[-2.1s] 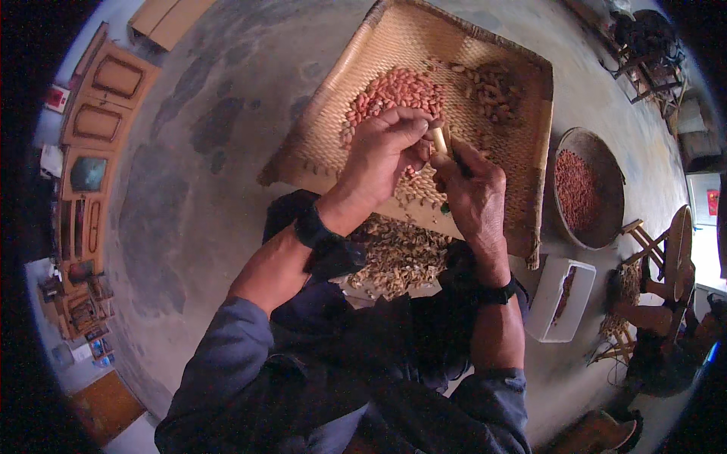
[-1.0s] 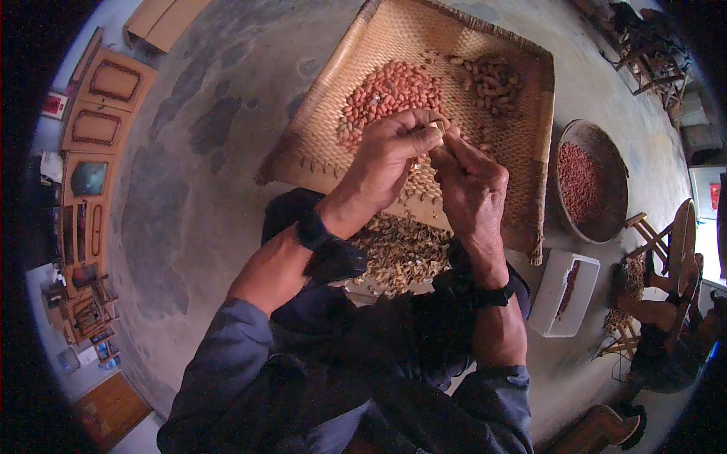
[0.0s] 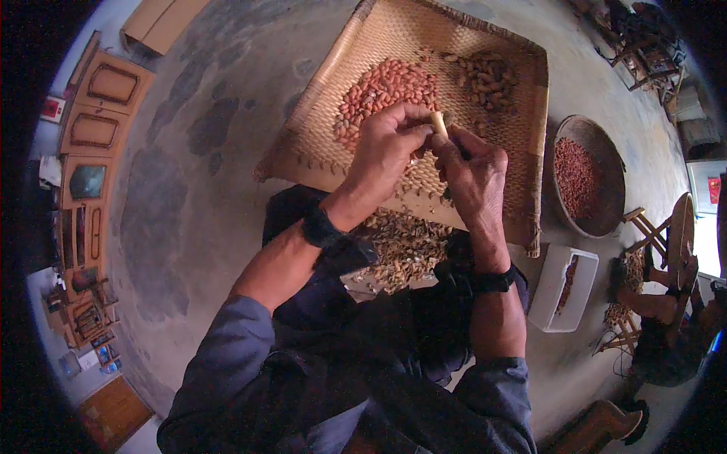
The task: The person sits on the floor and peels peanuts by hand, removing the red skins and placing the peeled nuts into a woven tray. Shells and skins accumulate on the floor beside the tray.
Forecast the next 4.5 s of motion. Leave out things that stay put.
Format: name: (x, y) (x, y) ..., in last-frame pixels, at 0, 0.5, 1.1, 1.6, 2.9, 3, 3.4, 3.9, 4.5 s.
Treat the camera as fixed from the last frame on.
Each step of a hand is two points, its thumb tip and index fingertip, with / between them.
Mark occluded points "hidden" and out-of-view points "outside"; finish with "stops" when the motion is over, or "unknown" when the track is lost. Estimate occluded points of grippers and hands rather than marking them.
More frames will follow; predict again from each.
bamboo peanut-cracking tongs with yellow and green end: (442, 134) (440, 140) (429, 145) (432, 157) (433, 172) stops
tan peanut pod: hidden hidden (407, 104) (418, 110) (428, 122) (428, 123) (437, 126) stops
left hand: (428, 125)/(435, 120) (428, 122)/(434, 118) (405, 105)/(411, 99) (414, 111)/(417, 107) (419, 126)/(425, 126) (419, 126)/(425, 126) (428, 124)/(428, 125) (422, 129)/(425, 131) (411, 124)/(422, 115)
right hand: (442, 136)/(439, 132) (440, 142)/(437, 129) (422, 148)/(428, 143) (435, 165)/(443, 166) (431, 137)/(429, 133) (431, 133)/(428, 137) (435, 128)/(427, 134) (429, 132)/(426, 140) (439, 125)/(426, 133)

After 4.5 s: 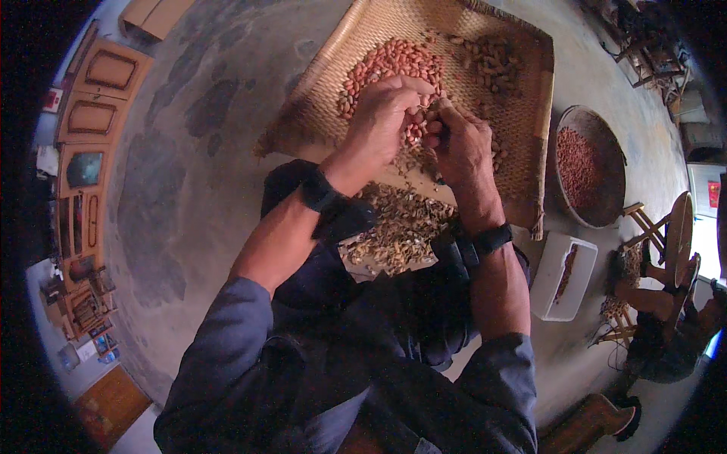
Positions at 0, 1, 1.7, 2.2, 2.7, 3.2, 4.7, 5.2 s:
left hand: (417, 100)/(428, 92) (415, 91)/(415, 98) (399, 129)/(395, 136) (392, 152)/(389, 152) (413, 179)/(411, 180) (429, 185)/(430, 181) (376, 84)/(386, 91) (384, 87)/(392, 96)
right hand: (445, 102)/(431, 110) (459, 109)/(447, 121) (407, 211)/(410, 205) (429, 195)/(440, 194) (486, 177)/(492, 182) (477, 181)/(485, 187) (397, 175)/(405, 178) (393, 154)/(386, 145)

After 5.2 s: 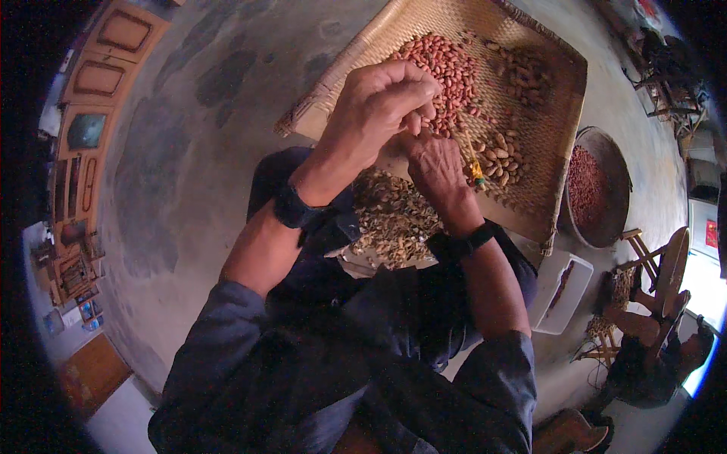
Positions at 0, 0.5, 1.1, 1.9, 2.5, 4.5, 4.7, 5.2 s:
left hand: (435, 84)/(439, 94) (433, 82)/(437, 90) (431, 81)/(435, 89) (430, 89)/(429, 89) (433, 98)/(435, 99) (441, 115)/(440, 118) (443, 120)/(442, 122) (440, 165)/(438, 165)
right hand: (418, 150)/(412, 141) (412, 143)/(412, 129) (415, 142)/(418, 139) (439, 103)/(429, 109) (446, 105)/(431, 114) (459, 124)/(451, 119) (455, 130)/(450, 128) (462, 165)/(460, 172)

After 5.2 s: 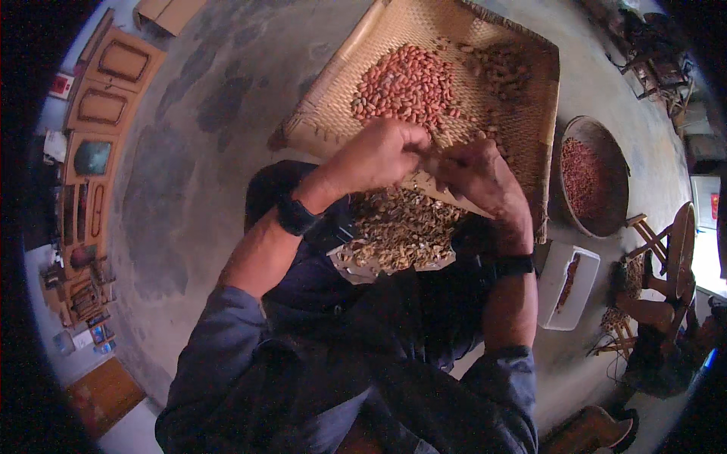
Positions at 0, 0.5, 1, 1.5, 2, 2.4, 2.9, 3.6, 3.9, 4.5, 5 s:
bamboo peanut-cracking tongs with yellow and green end: hidden (454, 150) (524, 146) (513, 145) (508, 150) (504, 133) (494, 116) (489, 116) (467, 121) stops
tan peanut pod: hidden hidden hidden hidden hidden (469, 114) (458, 104) (460, 105) (458, 109) (458, 115) (459, 119)
left hand: (427, 164)/(425, 164) (447, 168)/(430, 166) (443, 139)/(445, 134) (464, 154)/(469, 145) (465, 145)/(464, 145) (461, 111)/(476, 110) (450, 100)/(465, 100) (451, 97)/(463, 101) (455, 102)/(464, 99) (456, 112)/(466, 107) (458, 115)/(466, 111)
right hand: (447, 161)/(447, 169) (454, 174)/(463, 168) (519, 161)/(523, 167) (514, 160)/(518, 168) (509, 164)/(514, 173) (506, 150)/(500, 151) (502, 123)/(492, 146) (493, 128)/(486, 128) (468, 133)/(470, 129) stops

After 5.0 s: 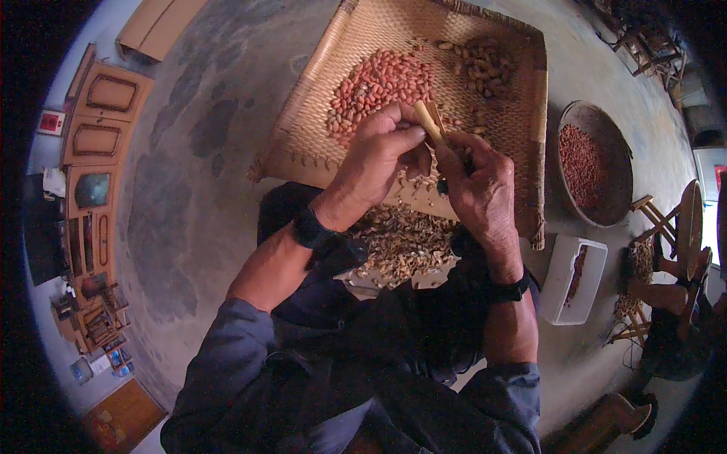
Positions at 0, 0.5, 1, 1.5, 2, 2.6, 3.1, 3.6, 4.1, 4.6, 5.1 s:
bamboo peanut-cracking tongs with yellow and green end: (435, 134) (435, 135) (434, 139) (443, 133) (454, 126) (452, 128) (435, 135) (451, 127) (427, 136) (424, 136) (419, 137)
tan peanut pod: (426, 131) hidden hidden hidden hidden (423, 118) (417, 114) (416, 116) (413, 119) hidden hidden
left hand: (423, 126)/(433, 120) (423, 117)/(432, 122) (426, 120)/(430, 127) (421, 117)/(433, 118) (408, 107)/(424, 110) (411, 105)/(421, 115) (408, 107)/(424, 105) (407, 109)/(417, 105) (409, 116)/(415, 109) (403, 114)/(411, 110) (398, 114)/(406, 109)
right hand: (442, 148)/(446, 137) (438, 152)/(444, 141) (435, 155)/(441, 143) (443, 147)/(446, 147) (457, 133)/(453, 145) (456, 137)/(452, 152) (441, 142)/(441, 151) (453, 136)/(451, 144) (431, 147)/(433, 148) (426, 151)/(430, 149) (421, 152)/(423, 149)

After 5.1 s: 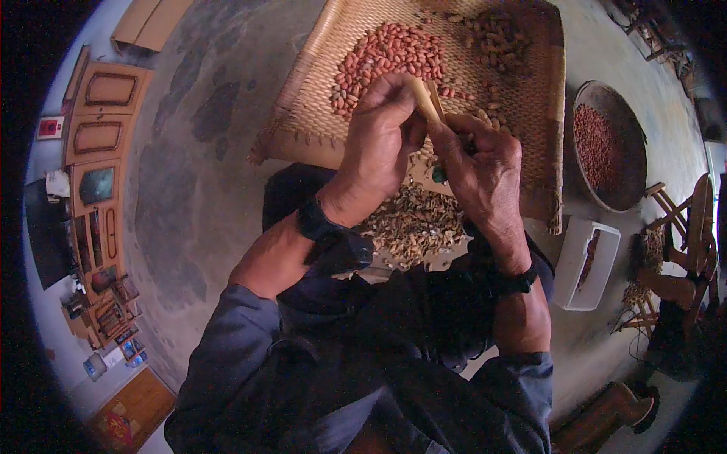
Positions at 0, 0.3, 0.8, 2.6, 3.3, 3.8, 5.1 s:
bamboo peanut-cracking tongs with yellow and green end: (432, 112) (435, 113) (434, 113) (446, 120) (451, 121) (458, 129) (445, 130)
left hand: (408, 88)/(417, 82) (409, 89)/(419, 82) (408, 83)/(421, 88) (431, 99)/(443, 100) (438, 99)/(446, 109) (448, 100)/(462, 97) (404, 71)/(407, 70)
right hand: (435, 128)/(437, 125) (437, 129)/(439, 126) (437, 127)/(438, 126) (438, 126)/(445, 137) (444, 130)/(451, 137) (449, 132)/(454, 137) (442, 145)/(457, 154)

